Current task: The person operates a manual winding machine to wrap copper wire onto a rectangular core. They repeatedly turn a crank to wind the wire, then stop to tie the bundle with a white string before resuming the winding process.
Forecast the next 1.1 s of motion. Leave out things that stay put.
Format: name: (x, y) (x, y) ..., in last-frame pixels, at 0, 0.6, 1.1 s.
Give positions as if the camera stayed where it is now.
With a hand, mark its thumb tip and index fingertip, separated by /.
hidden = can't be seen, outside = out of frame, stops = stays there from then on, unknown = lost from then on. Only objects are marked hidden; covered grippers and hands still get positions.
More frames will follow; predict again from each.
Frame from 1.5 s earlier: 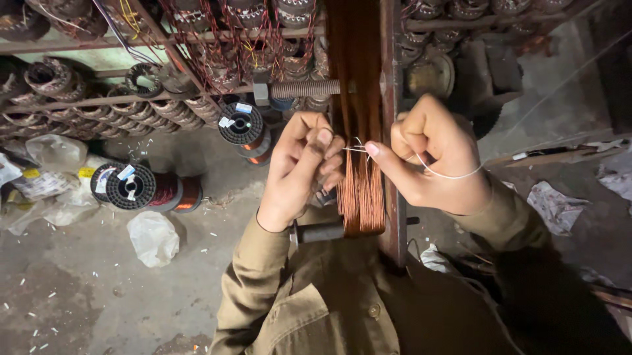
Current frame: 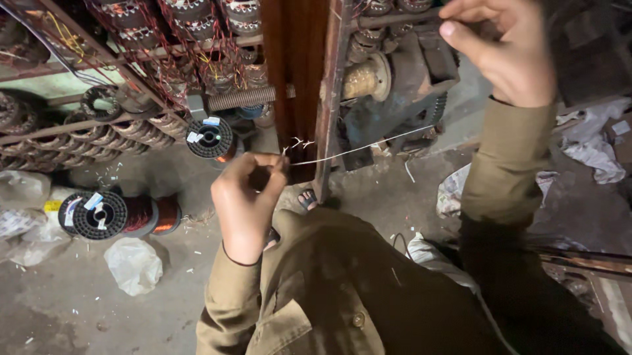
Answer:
white string: (351, 151) (311, 172) (292, 181)
small metal cutting blade: hidden (295, 147) (291, 179)
left hand: (283, 164)/(277, 162) (290, 176)/(290, 178) (290, 189)/(284, 186)
right hand: (443, 29)/(448, 14) (321, 153)/(323, 145) (300, 170)/(294, 165)

